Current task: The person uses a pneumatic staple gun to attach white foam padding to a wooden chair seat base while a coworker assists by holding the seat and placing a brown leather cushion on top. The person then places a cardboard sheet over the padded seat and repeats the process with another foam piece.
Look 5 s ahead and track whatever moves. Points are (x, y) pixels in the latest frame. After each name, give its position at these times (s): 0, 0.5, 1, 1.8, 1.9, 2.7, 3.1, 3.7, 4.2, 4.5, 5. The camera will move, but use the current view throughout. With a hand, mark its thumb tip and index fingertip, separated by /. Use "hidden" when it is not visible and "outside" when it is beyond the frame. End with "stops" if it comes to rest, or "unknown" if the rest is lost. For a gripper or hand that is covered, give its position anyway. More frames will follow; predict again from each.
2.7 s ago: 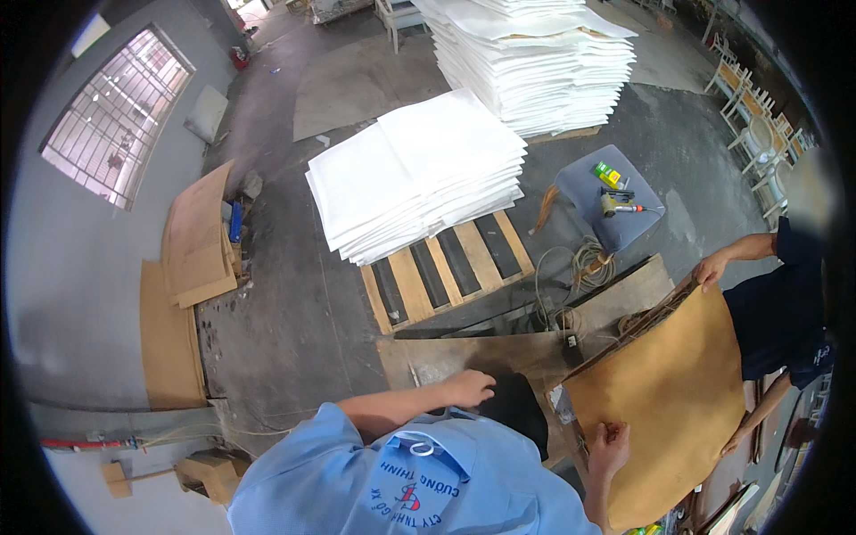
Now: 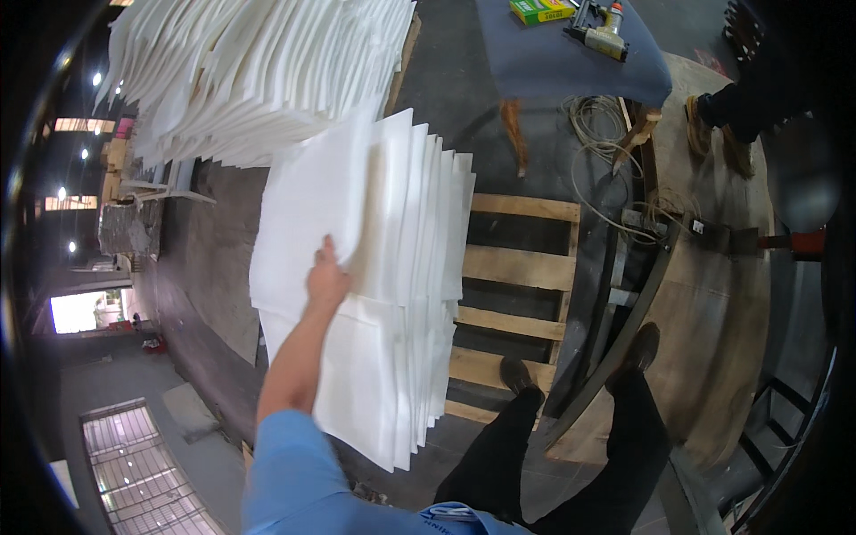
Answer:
wooden seat base with white foam padding: (312, 217) (205, 242) hidden hidden hidden hidden hidden hidden hidden hidden hidden
left hand: (342, 271)/(321, 226) (161, 285)/(159, 265) (148, 507)/(136, 466) outside unknown

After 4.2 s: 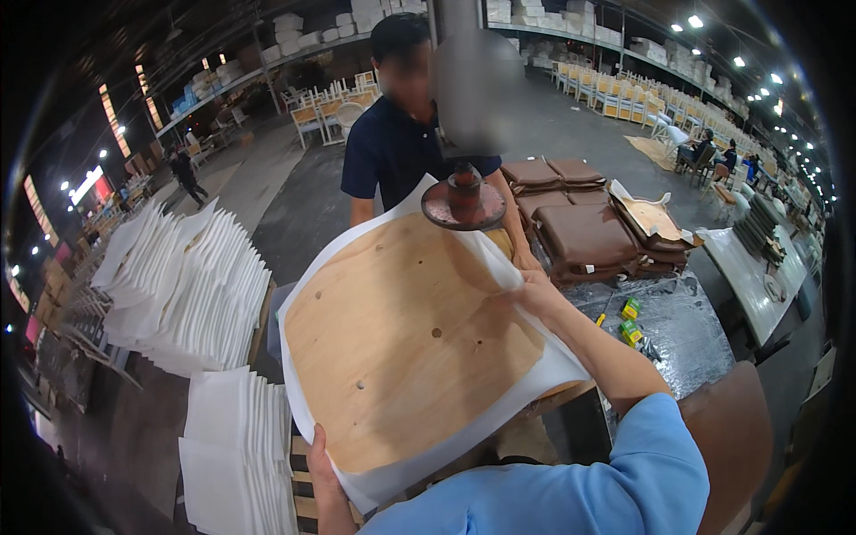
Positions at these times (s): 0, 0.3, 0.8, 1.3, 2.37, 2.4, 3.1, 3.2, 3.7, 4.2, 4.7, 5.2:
wooden seat base with white foam padding: (417, 341) (438, 326) (430, 312) (468, 297) (460, 307) (462, 305) (467, 318) (469, 320) stops
left hand: (317, 424)/(331, 414) (333, 412)/(343, 400) (316, 399)/(326, 388) (333, 358)/(342, 352) (354, 374)/(357, 360) (357, 375)/(355, 362) (368, 377)/(360, 366) (373, 379)/(364, 367) (378, 384)/(373, 372) (377, 389)/(369, 377) (381, 385)/(371, 375) (384, 393)/(372, 381)
right hand: (493, 298)/(491, 290) (518, 285)/(511, 273) (514, 277)/(508, 266) (598, 264)/(563, 274) (567, 315)/(566, 305) (568, 316)/(569, 304) (554, 331)/(571, 314) (553, 333)/(569, 317) (549, 332)/(565, 316) (543, 335)/(561, 318) (539, 338)/(555, 325) (535, 343)/(551, 328)

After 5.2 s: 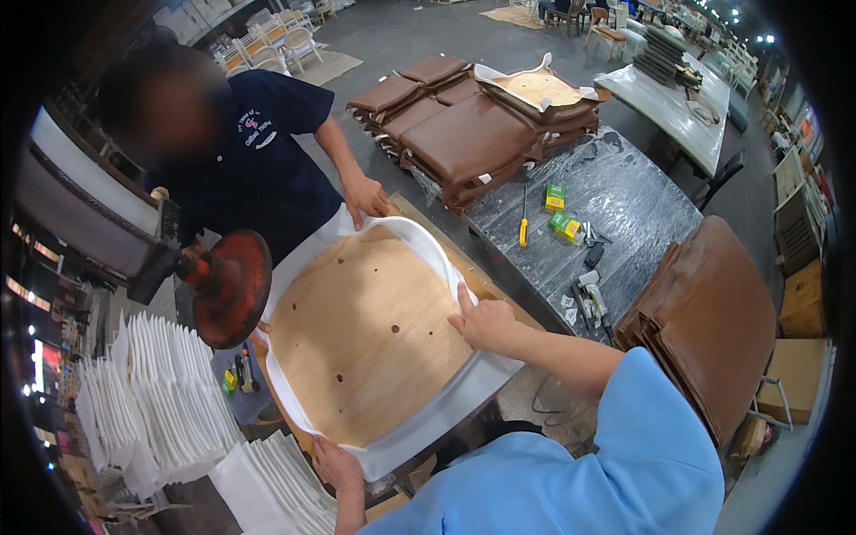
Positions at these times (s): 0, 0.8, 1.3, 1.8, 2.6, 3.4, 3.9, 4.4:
wooden seat base with white foam padding: (364, 341) (360, 343) (360, 349) (367, 344) (369, 344) (371, 338) (373, 336) (379, 332)
brown leather cover with tan backing: (468, 274) (266, 429) (262, 384) (445, 268) (463, 264) (453, 250) (455, 249) (467, 252)
left hand: (331, 441)/(316, 433) (301, 425)/(296, 426) (309, 416)/(305, 419) (290, 406)/(292, 404) (392, 373)/(386, 351) (460, 293)/(454, 285) (461, 297)/(454, 289) (465, 298)/(462, 284)
right hand: (450, 321)/(464, 288) (459, 317)/(471, 277) (458, 312)/(468, 289) (458, 275)/(463, 275) (467, 277)/(467, 272) (463, 275)/(466, 278) (466, 276)/(471, 277) (476, 282)/(478, 282)

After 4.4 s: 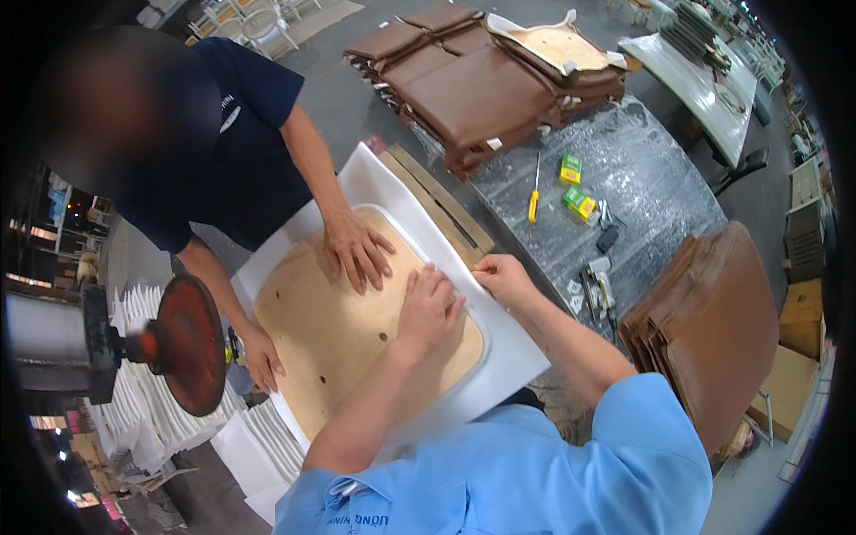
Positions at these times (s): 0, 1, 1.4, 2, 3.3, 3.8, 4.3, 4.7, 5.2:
wooden seat base with white foam padding: (364, 334) (350, 348) (350, 348) (350, 348) (350, 348) (356, 335) (355, 339) (354, 337) (360, 330)
brown leather cover with tan backing: (461, 247) hidden hidden (294, 424) (294, 420) (288, 403) hidden hidden hidden
left hand: (458, 299)/(455, 283) (362, 407)/(355, 394) (370, 465)/(372, 456) (375, 432)/(386, 425) (360, 465)/(366, 454) (295, 424)/(301, 422) (297, 428)/(303, 428) (293, 430)/(299, 429) (305, 444)/(311, 442)
right hand: (471, 276)/(473, 274) (524, 310)/(517, 312) (452, 423)/(451, 422) (387, 418)/(389, 426) (416, 434)/(418, 437) (459, 254)/(479, 240) (453, 267)/(468, 259) (454, 268)/(469, 262) (475, 255)/(476, 259)

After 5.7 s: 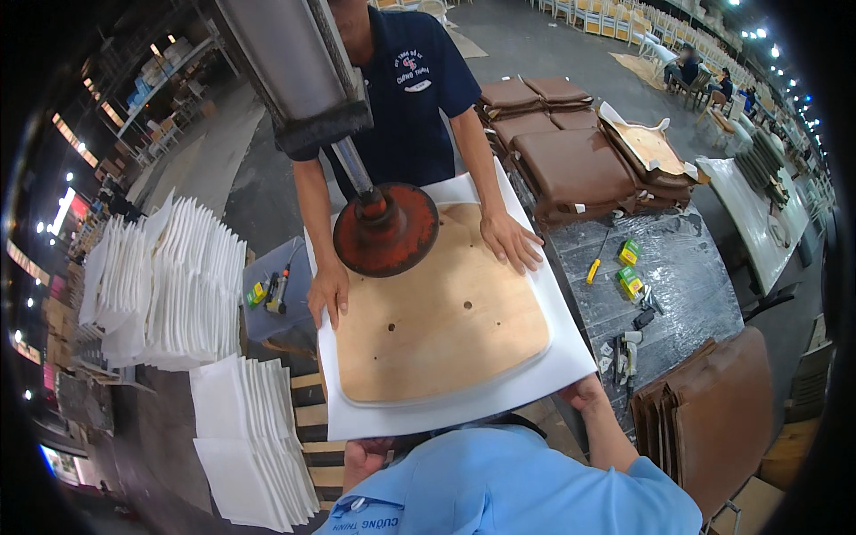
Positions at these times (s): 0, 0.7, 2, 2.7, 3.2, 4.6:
brown leather cover with tan backing: hidden hidden (436, 318) (438, 314) (435, 311) (415, 312)
left hand: (357, 419)/(368, 415) (387, 420)/(395, 418) (389, 398)/(408, 407) (389, 396)/(401, 401) (398, 352)/(398, 370) (419, 370)/(414, 369)
right hand: (568, 350)/(552, 349) (533, 372)/(523, 380) (525, 355)/(518, 379) (520, 349)/(509, 361) (505, 307)/(508, 321) (474, 325)/(464, 307)

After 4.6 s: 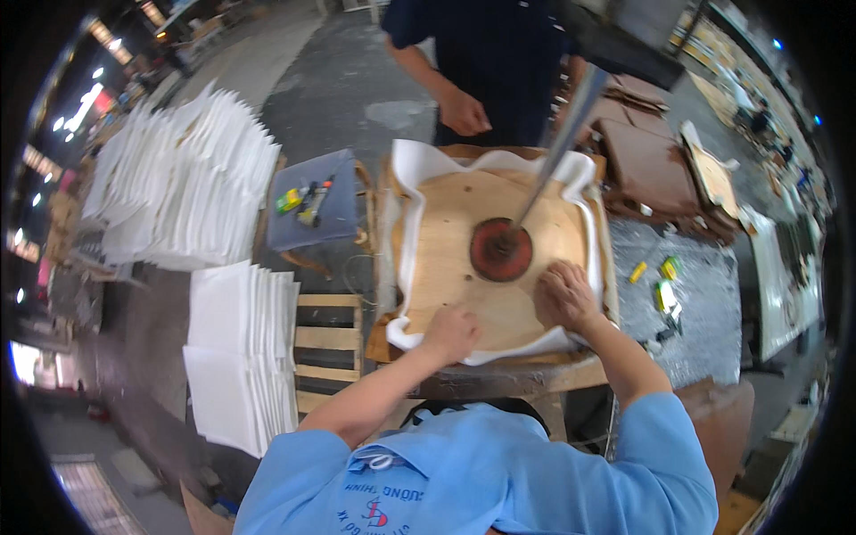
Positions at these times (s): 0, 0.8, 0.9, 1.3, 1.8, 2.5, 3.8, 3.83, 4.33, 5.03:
brown leather cover with tan backing: (495, 265) (502, 270) (501, 271) (499, 267) (499, 269) (501, 263) (497, 273) (498, 273) (503, 270) (513, 270)
left hand: (478, 326)/(472, 323) (449, 353)/(458, 362) (454, 348)/(463, 363) (462, 347)/(464, 366) (469, 351)/(471, 373) (472, 352)/(467, 368) (493, 358)/(506, 379) (495, 355)/(508, 378) (521, 344)/(533, 374) (522, 345)/(531, 370)
right hand: (546, 295)/(542, 274) (509, 355)/(497, 361) (505, 357)/(492, 364) (483, 343)/(467, 376) (477, 342)/(471, 363) (477, 343)/(471, 368) (535, 350)/(510, 376) (535, 347)/(512, 374) (541, 342)/(545, 371) (578, 331)/(569, 361)

